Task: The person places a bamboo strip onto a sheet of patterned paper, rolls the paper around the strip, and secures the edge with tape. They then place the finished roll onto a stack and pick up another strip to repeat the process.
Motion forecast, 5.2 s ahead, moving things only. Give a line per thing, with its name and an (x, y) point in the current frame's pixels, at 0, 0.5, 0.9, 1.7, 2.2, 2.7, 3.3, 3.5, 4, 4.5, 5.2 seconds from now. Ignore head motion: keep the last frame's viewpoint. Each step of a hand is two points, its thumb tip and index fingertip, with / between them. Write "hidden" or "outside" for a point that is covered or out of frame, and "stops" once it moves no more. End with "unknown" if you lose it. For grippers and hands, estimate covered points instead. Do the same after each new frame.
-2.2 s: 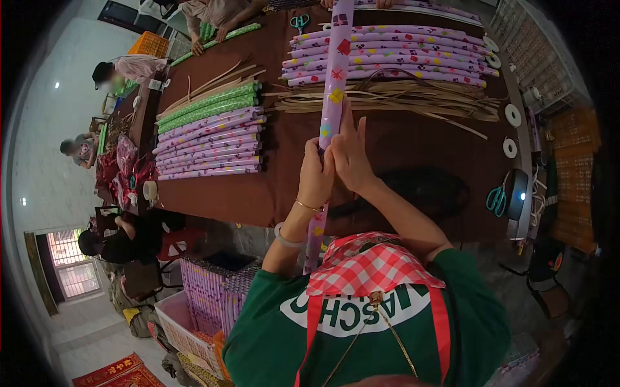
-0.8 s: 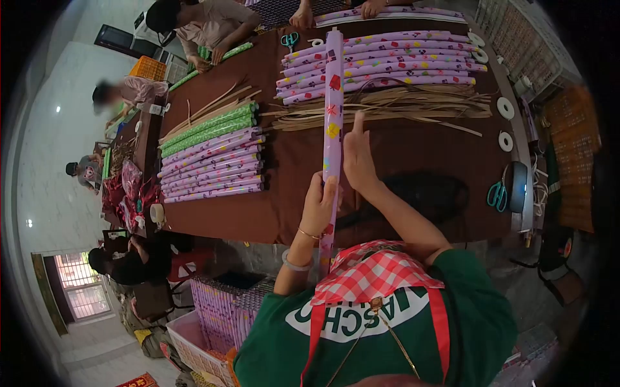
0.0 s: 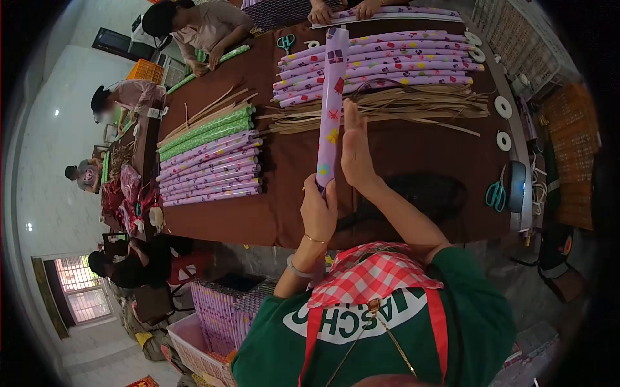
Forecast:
purple patterned paper roll: (325, 174) (331, 181) (336, 181) (343, 191) (346, 193) (340, 192) (338, 192) stops
left hand: (333, 183)/(319, 174) (338, 189)/(324, 180) (340, 191)/(327, 182) (344, 204)/(335, 194) (342, 207)/(346, 210) (334, 208)/(345, 211) (334, 204)/(343, 207) (334, 204)/(343, 207) (331, 203)/(339, 205) (330, 202)/(337, 205) (333, 205)/(340, 209)
right hand: (343, 131)/(347, 101) (350, 117)/(347, 101) (339, 111)/(356, 77) (364, 93)/(381, 70) (376, 98)/(375, 66) (388, 92)/(375, 91) (342, 137)/(333, 142) (339, 158)/(333, 153) (329, 192)/(321, 189) (336, 173)/(331, 162) (344, 142)/(338, 135)

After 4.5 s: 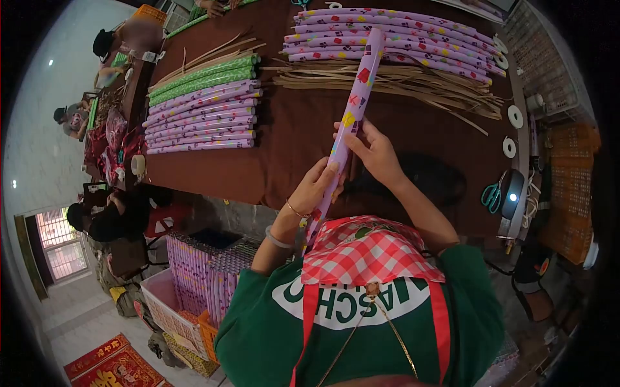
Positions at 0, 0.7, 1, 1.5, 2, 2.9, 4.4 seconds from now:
purple patterned paper roll: (338, 155) (342, 157) (339, 158) (308, 167) (305, 107) (289, 107) (291, 85)
left hand: (336, 165)/(341, 170) (338, 170)/(344, 175) (334, 164)/(340, 172) (340, 160)/(331, 145) (346, 122)/(311, 107) (319, 126)/(314, 107) (297, 97)/(296, 85)
right hand: (348, 136)/(343, 122) (362, 105)/(356, 96) (371, 122)/(376, 79) (363, 171)/(343, 143) (349, 150)/(368, 109) (350, 166)/(372, 125) (344, 112)/(350, 79)

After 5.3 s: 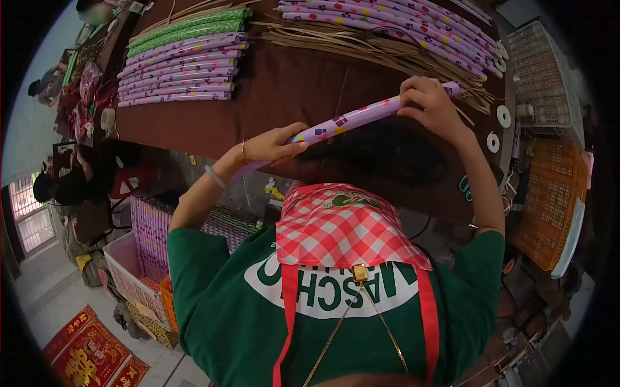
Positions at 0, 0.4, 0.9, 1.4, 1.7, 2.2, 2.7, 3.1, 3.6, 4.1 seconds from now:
purple patterned paper roll: (310, 136) (331, 111) (336, 110) (347, 108) (358, 126) (369, 143) (381, 133) stops
left hand: (307, 146)/(310, 141) (330, 118)/(327, 114) (338, 114)/(335, 113) (348, 108)/(349, 116) (354, 125)/(357, 137) (371, 143)/(370, 149) (382, 136)/(373, 137) stops
right hand: (403, 113)/(408, 106) (405, 115)/(410, 113) (403, 116)/(405, 112) (362, 129)/(353, 111) (370, 133)/(360, 121) (390, 147)/(403, 129) (405, 123)/(404, 105) (393, 127)/(398, 109) (390, 127)/(400, 108) (397, 120)/(398, 108)

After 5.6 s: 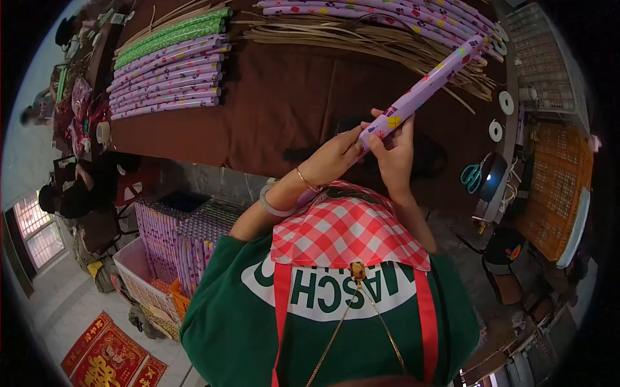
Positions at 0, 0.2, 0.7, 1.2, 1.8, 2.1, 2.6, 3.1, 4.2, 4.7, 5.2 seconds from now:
purple patterned paper roll: (370, 136) (370, 136) (368, 132) (369, 134) (367, 137) (375, 123) (364, 134) (354, 164) (342, 176) (344, 175) (355, 167)
left hand: (363, 144)/(370, 128) (365, 145)/(368, 127) (359, 141)/(366, 127) (331, 160)/(351, 144) (338, 165)/(360, 148) (376, 118)/(371, 112) (369, 134)/(372, 134) (363, 158)/(367, 166) (356, 174)/(356, 177) (354, 173)/(353, 169) (378, 160)/(373, 163)
right hand: (371, 136)/(399, 104) (369, 136)/(399, 103) (375, 128)/(380, 107) (376, 129)/(381, 107) (375, 132)/(384, 107) (364, 138)/(378, 108) (390, 149)/(390, 134) (383, 162)/(366, 156) (392, 159)/(381, 147) (393, 153)/(389, 139) (388, 153)/(387, 142)

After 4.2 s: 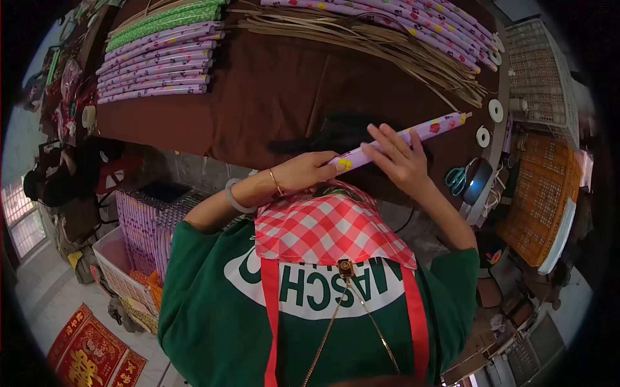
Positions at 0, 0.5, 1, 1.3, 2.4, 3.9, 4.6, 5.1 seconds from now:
purple patterned paper roll: (327, 169) (329, 169) (342, 161) (344, 158) (315, 162) (179, 104) (195, 94) (191, 95)
left hand: (342, 168)/(341, 172) (339, 167)/(339, 164) (365, 156)/(359, 158) (355, 148)/(356, 161) (320, 163)/(317, 157) (156, 108)/(150, 103) (206, 89)/(216, 87) (204, 90)/(216, 89)
right hand: (379, 156)/(369, 143) (381, 150)/(377, 136) (376, 150)/(375, 138) (388, 160)/(376, 147) (437, 150)/(444, 135) (219, 103)/(232, 87) (238, 89)/(242, 96) (218, 90)/(232, 98)

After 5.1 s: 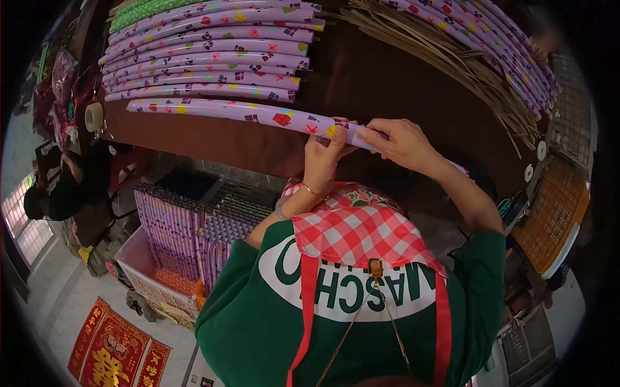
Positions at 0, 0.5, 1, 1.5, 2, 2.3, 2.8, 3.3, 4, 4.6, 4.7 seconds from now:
purple patterned paper roll: (305, 123) (302, 122) (293, 118) (297, 123) (296, 127) (295, 126) (298, 130) (298, 130) (299, 130) (290, 132) (292, 133)
left hand: (339, 126)/(344, 120) (337, 126)/(343, 118) (306, 113)/(299, 107) (305, 118)/(303, 113) unknown
right hand: (364, 133)/(370, 140) (367, 135)/(366, 137) (368, 140)/(367, 131) (344, 135)/(342, 137) (361, 147)/(341, 130) (373, 159)/(344, 133) (332, 143)/(329, 135) (337, 142)/(332, 140) (338, 143)/(333, 142) (350, 151)/(345, 146) (352, 152)/(346, 148)

